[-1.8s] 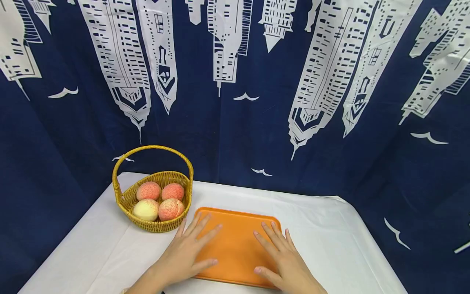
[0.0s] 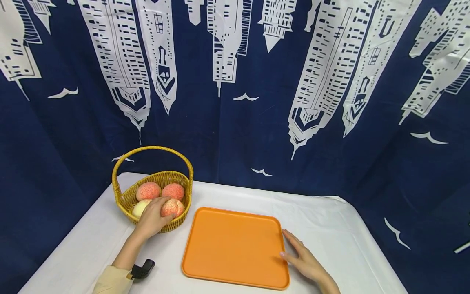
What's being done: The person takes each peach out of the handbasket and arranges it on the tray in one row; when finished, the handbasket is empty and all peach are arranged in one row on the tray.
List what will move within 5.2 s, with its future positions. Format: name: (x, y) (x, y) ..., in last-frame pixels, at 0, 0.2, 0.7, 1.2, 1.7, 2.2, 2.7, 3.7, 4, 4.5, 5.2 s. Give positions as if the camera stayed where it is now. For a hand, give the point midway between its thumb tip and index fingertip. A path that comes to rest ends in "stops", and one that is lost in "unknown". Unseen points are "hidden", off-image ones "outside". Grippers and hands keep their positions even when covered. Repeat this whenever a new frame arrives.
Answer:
pink peach: (172, 209) (172, 209) (172, 209) (171, 207) (167, 201) (188, 207) (215, 218) (269, 236) (273, 241) stops
left hand: (177, 206) (177, 206) (176, 206) (177, 205) (174, 198) (194, 205) (223, 215) (277, 233) (281, 236) stops

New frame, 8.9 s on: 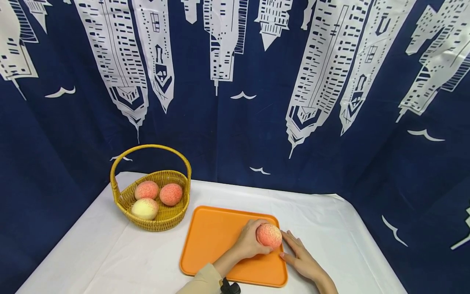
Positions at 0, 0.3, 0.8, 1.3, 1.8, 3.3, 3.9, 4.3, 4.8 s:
left hand: (277, 238) (278, 237) (279, 238) (282, 239) (280, 238) (181, 186) stops

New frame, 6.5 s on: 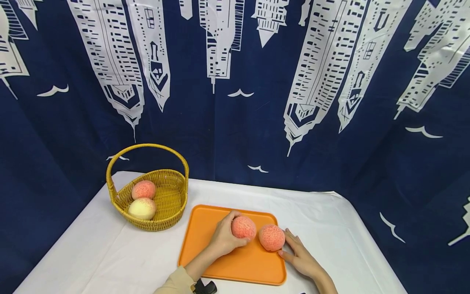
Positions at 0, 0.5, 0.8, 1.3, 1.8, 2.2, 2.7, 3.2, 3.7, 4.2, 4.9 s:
left hand: (251, 229) (253, 230) (255, 233) (255, 233) (255, 233) (254, 230) (244, 218) (181, 198) (148, 196) (151, 200) (151, 206)

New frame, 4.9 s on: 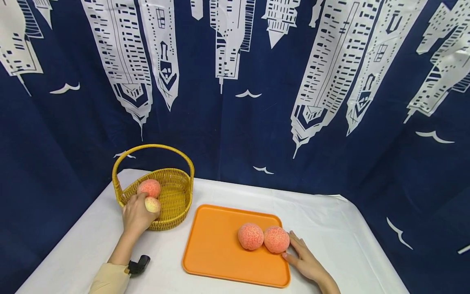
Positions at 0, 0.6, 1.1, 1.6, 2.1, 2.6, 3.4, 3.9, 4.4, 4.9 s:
yellow and pink peach: (150, 207) (151, 200) (164, 196) (196, 212) (219, 220) (225, 226) (226, 233) stops
left hand: (157, 204) (159, 196) (173, 194) (205, 209) (230, 219) (236, 225) (234, 231) stops

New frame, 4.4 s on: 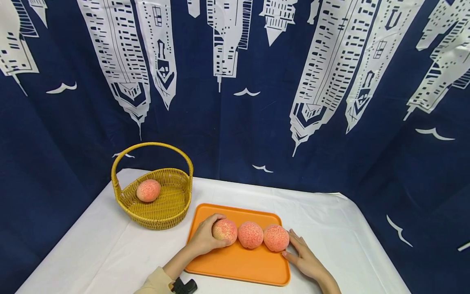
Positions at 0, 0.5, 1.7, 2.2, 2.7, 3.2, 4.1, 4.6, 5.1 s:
pink peach: (148, 190) (148, 190) (150, 189) (152, 190) (155, 187) (165, 188) (196, 218) (200, 225) (200, 226)
left hand: (234, 230) (233, 230) (156, 182) (156, 186) (160, 183) (170, 186) (204, 217) (208, 224) (208, 226)

